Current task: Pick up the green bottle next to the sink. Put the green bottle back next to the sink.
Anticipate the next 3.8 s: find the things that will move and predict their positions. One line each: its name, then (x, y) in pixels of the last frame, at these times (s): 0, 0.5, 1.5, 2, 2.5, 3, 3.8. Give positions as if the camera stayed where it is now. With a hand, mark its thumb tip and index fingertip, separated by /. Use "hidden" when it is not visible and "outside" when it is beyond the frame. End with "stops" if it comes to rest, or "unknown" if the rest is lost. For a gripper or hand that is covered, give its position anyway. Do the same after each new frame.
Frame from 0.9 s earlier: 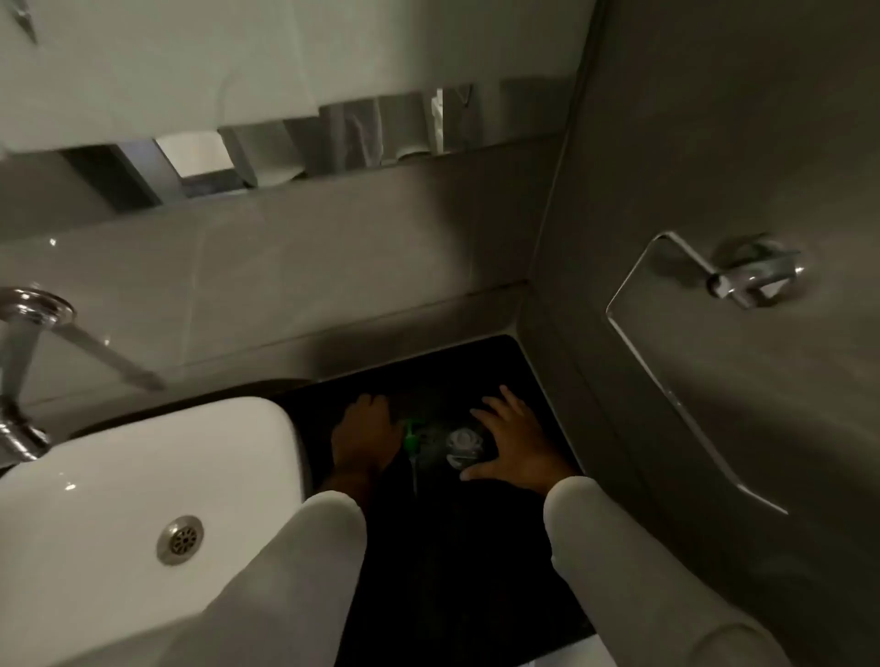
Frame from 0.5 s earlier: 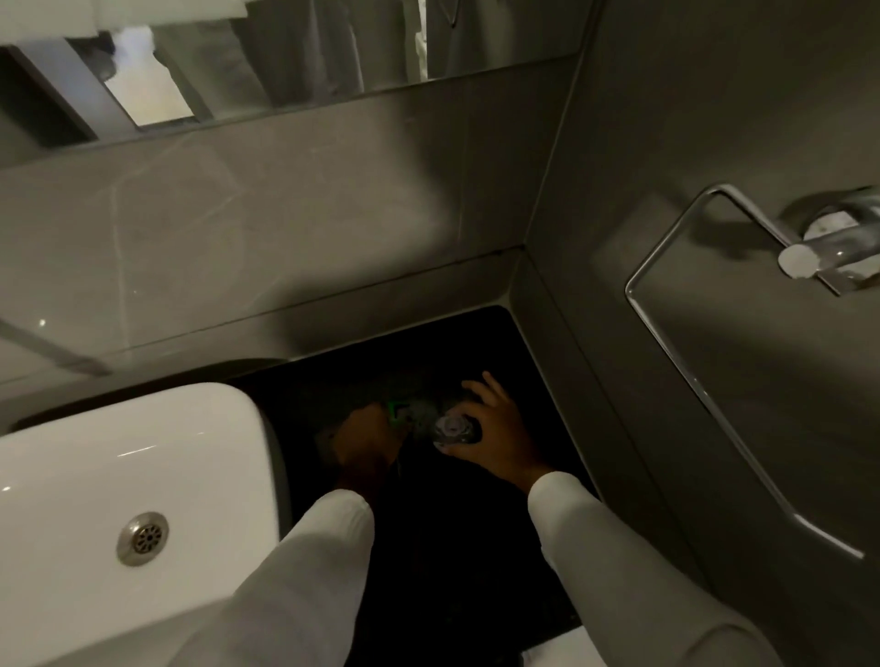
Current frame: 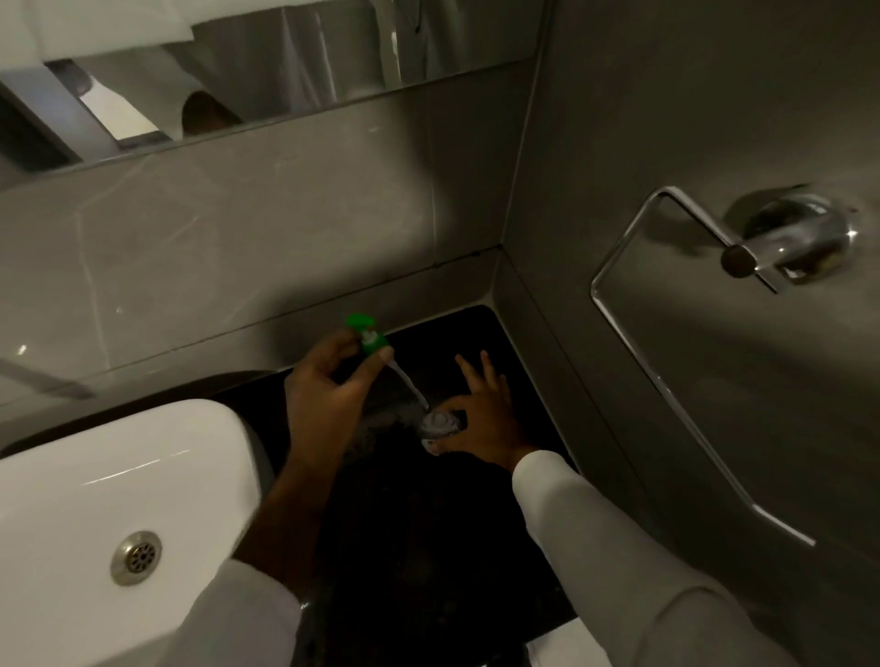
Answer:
green pump cap with dip tube: (371, 340) (415, 363) (435, 407) (434, 400) (437, 405) (434, 405) (438, 430)
left hand: (389, 359)/(372, 340) (422, 382)/(406, 358) (447, 421)/(424, 368) (447, 418)/(428, 377) (442, 418)/(432, 375) (438, 419)/(432, 380) (420, 467)/(412, 418)
right hand: (430, 444)/(439, 423) (429, 446)/(436, 425) (432, 438)/(439, 413) (430, 436)/(439, 405) (431, 437)/(438, 412) (430, 437)/(437, 411) (434, 454)/(438, 423)

